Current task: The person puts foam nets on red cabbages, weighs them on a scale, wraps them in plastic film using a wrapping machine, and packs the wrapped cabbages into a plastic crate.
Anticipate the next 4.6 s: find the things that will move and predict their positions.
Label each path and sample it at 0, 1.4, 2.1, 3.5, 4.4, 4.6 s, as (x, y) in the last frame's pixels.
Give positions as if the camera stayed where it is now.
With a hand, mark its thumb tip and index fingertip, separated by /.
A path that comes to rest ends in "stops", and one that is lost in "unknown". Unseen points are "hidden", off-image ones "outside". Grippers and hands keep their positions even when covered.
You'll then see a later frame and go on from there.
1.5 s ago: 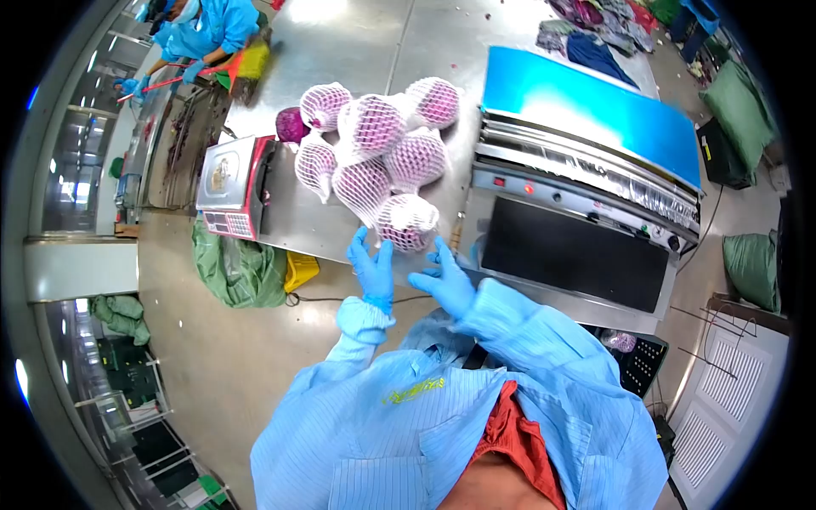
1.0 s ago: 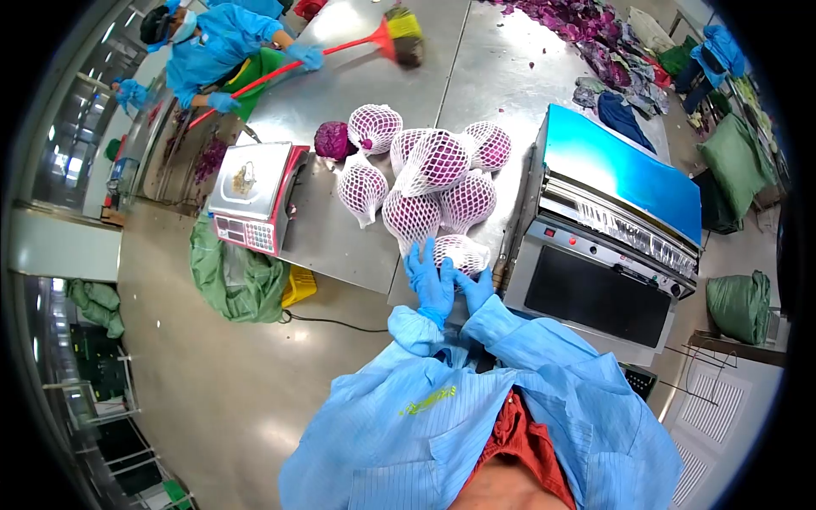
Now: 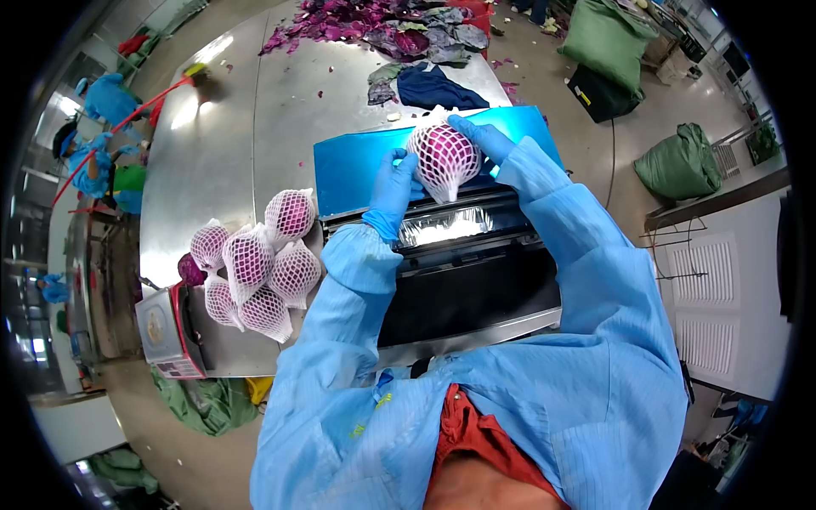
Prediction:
red cabbage in white foam net: (445, 156) (439, 157) (439, 157) (478, 302) (474, 310) (474, 312)
sheet of clear plastic film: hidden (462, 221) (467, 150) (472, 295) (475, 310) (475, 312)
left hand: (414, 154)/(412, 154) (372, 244)/(373, 246) (295, 173)/(309, 180) (408, 333)/(420, 321) (444, 288)/(441, 289) (450, 295)/(456, 290)
right hand: (448, 120)/(455, 142) (543, 202)/(545, 214) (586, 120)/(579, 132) (531, 297)/(515, 287) (495, 284)/(502, 283) (493, 287)/(502, 278)

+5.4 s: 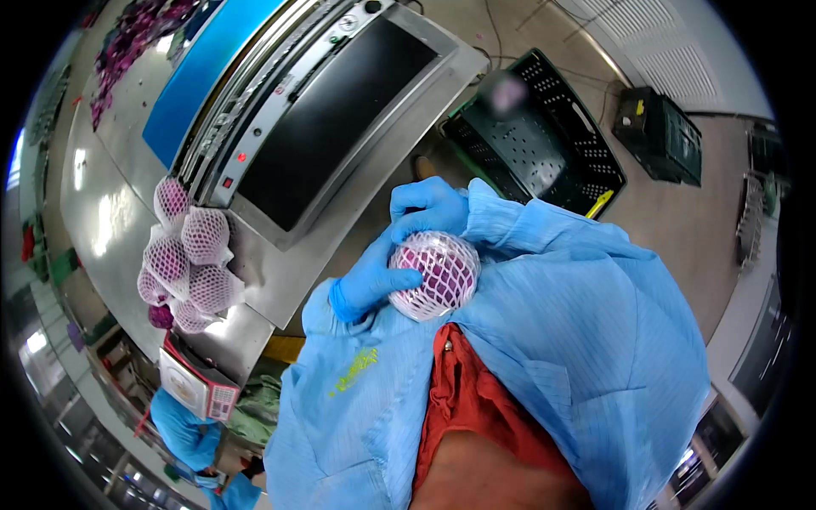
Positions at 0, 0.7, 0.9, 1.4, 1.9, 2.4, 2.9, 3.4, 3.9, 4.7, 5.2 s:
red cabbage in white foam net: (433, 274) (523, 182) (515, 142) hidden hidden hidden hidden hidden hidden hidden hidden
small red cabbage: (161, 315) (161, 315) (161, 315) (161, 315) (161, 315) (161, 315) (162, 324) (156, 393) (175, 397) stops
white foam net sleeve: hidden hidden hidden hidden hidden hidden hidden (265, 396) (257, 404) (225, 458) (213, 424)
sheet of clear plastic film: (433, 274) (531, 172) (519, 134) hidden hidden hidden hidden hidden hidden hidden hidden
left hand: (416, 275)/(426, 229) (511, 147)/(519, 154) (502, 108)/(511, 117) (466, 155)/(464, 153) (284, 330)/(277, 323) (228, 404)/(221, 399) (259, 422)/(256, 417) (262, 401)/(259, 399) (261, 410)/(261, 408) (223, 471)/(219, 460) (212, 427)/(207, 419)
right hand: (399, 237)/(398, 226) (546, 166)/(533, 151) (533, 128)/(518, 127) (486, 102)/(472, 107) (463, 139)/(473, 142) (173, 380)/(142, 365) (167, 340)/(144, 326) (168, 413)/(140, 397) (186, 412)/(159, 406) (195, 443)/(195, 442) (205, 425)/(194, 426)

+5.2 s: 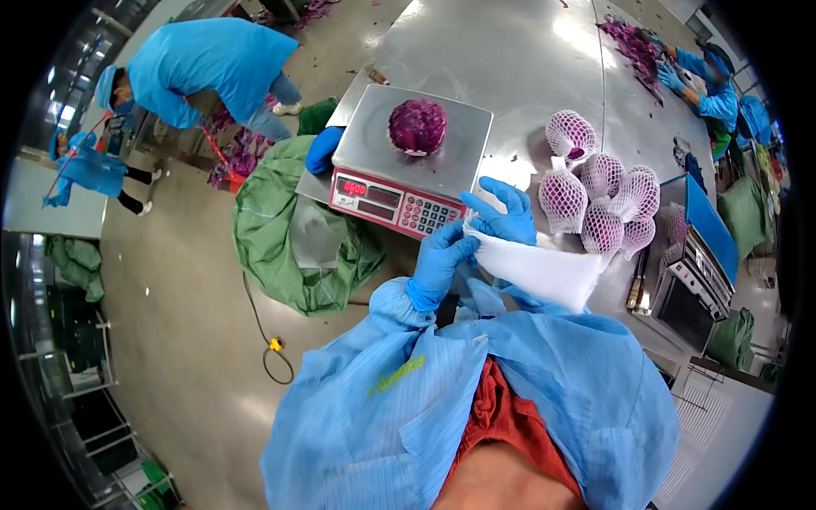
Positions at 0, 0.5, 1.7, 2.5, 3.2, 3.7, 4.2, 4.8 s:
small red cabbage: (417, 126) (417, 126) (429, 152) (506, 333) (637, 368) (699, 325) (727, 280) (738, 256)
white foam net sleeve: (535, 268) (450, 226) (421, 147) (510, 341) (635, 367) (696, 327) (723, 281) (735, 257)
left hand: (473, 241)/(474, 224) (418, 179)/(424, 176) (393, 126)/(401, 133) (511, 282)/(528, 297) (646, 350)/(650, 352) (711, 308)/(708, 288) (735, 264)/(730, 262) (744, 243)/(739, 240)
right hand: (473, 224)/(468, 198) (455, 200)/(449, 193) (458, 127)/(455, 130) (565, 344)/(549, 334) (646, 386)/(661, 369) (718, 329)/(713, 313) (738, 294)/(742, 284) (745, 269)/(750, 255)

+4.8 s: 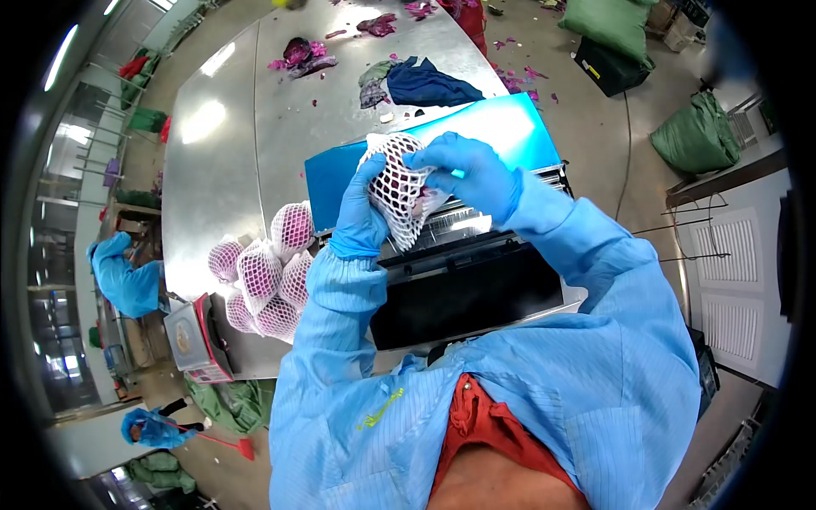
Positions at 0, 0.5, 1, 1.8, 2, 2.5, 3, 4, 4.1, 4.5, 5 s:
small red cabbage: (402, 181) (428, 161) (423, 164) (423, 164) (423, 164) (422, 154) (456, 306) (456, 317) (464, 316) (463, 320) (435, 393)
white foam net sleeve: (402, 187) (431, 167) (428, 171) (428, 171) (428, 171) (425, 154) (457, 307) (457, 317) (464, 316) (463, 320) (436, 392)
sheet of clear plastic film: hidden hidden hidden (452, 231) (434, 195) (424, 157) (455, 289) (456, 317) (463, 317) (462, 320) (440, 391)
left hand: (378, 159)/(396, 149) (409, 135)/(416, 141) (378, 173)/(372, 167) (364, 242)/(371, 250) (305, 234)/(314, 242) (411, 166)/(392, 139) (426, 302)/(443, 305) (378, 309)/(389, 317) (390, 307)/(393, 315) (439, 299)/(435, 292) (426, 380)/(455, 360)
right hand: (430, 183)/(409, 154) (426, 149)/(432, 123) (462, 154)/(464, 132) (534, 200)/(530, 209) (564, 149)/(565, 165) (447, 174)/(443, 124) (456, 295)/(472, 293) (530, 287)/(529, 289) (526, 288)/(528, 289) (477, 297)/(482, 291) (482, 358)/(487, 352)

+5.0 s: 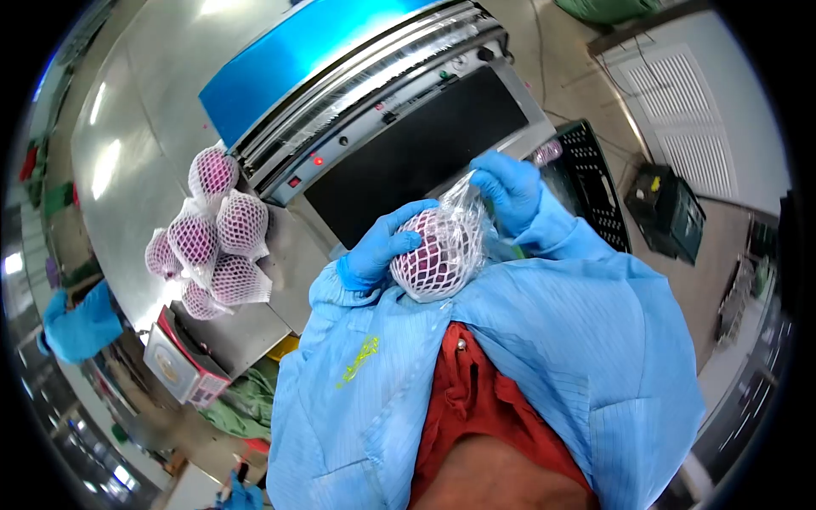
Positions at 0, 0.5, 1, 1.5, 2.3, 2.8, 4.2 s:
small red cabbage: (436, 254) (476, 284) (553, 234) (536, 186) hidden hidden hidden
white foam net sleeve: (436, 254) (475, 284) (552, 234) (536, 186) hidden hidden hidden
red cabbage in white foam net: (192, 238) (192, 238) (192, 238) (192, 239) (191, 241) (183, 224) (325, 30)
sheet of clear plastic film: (441, 246) (478, 284) (555, 233) (537, 186) hidden hidden hidden
left hand: (417, 236)/(440, 208) (477, 278)/(465, 217) (539, 206)/(550, 215) (542, 199)/(541, 197) (179, 268)/(165, 266) (159, 246)/(165, 228) (283, 131)/(296, 139)
right hand: (473, 178)/(473, 171) (467, 228)/(464, 236) (566, 249)/(577, 212) (548, 179)/(534, 181) (249, 258)/(229, 221) (178, 252)/(179, 187) (450, 26)/(454, 37)

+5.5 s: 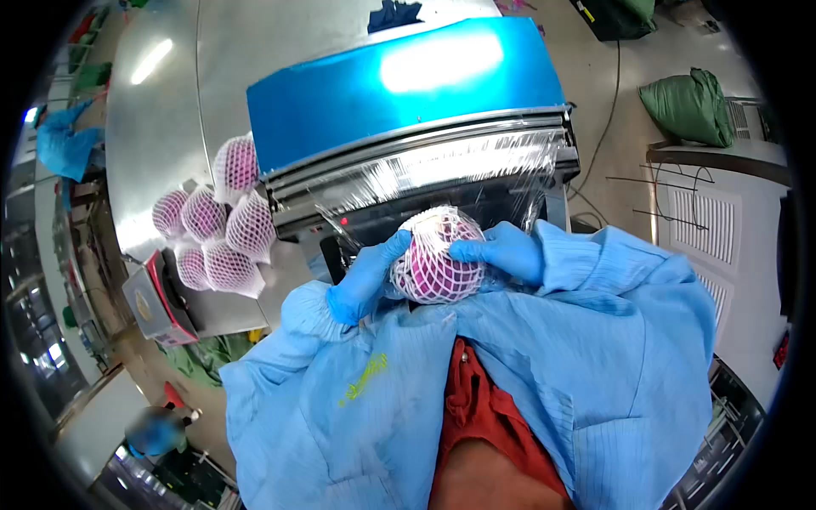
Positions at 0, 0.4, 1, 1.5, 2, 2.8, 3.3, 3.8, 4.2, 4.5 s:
red cabbage in white foam net: (439, 256) (432, 259) (430, 253) (447, 255) (473, 259) (448, 329) (449, 357) (444, 362) (498, 348) (544, 305)
sheet of clear plastic film: (439, 229) (435, 253) (431, 263) (443, 258) (473, 263) (455, 335) (455, 365) (450, 370) (513, 354) (554, 308)
left hand: (403, 231)/(421, 241) (388, 305)/(386, 261) (342, 288)/(353, 285) (364, 244)/(364, 249) (446, 234)/(445, 233) (448, 340)/(463, 298) (445, 387)/(465, 302) (439, 402)/(461, 336) (510, 335)/(517, 323) (545, 284)/(545, 293)
right hand: (448, 254)/(468, 266) (513, 293)/(497, 216) (536, 276)/(528, 270) (517, 224)/(523, 229) (483, 228)/(493, 217) (478, 278)/(489, 280) (456, 294)/(453, 297) (423, 332)/(417, 325) (523, 354)/(542, 321) (559, 322)/(570, 300)

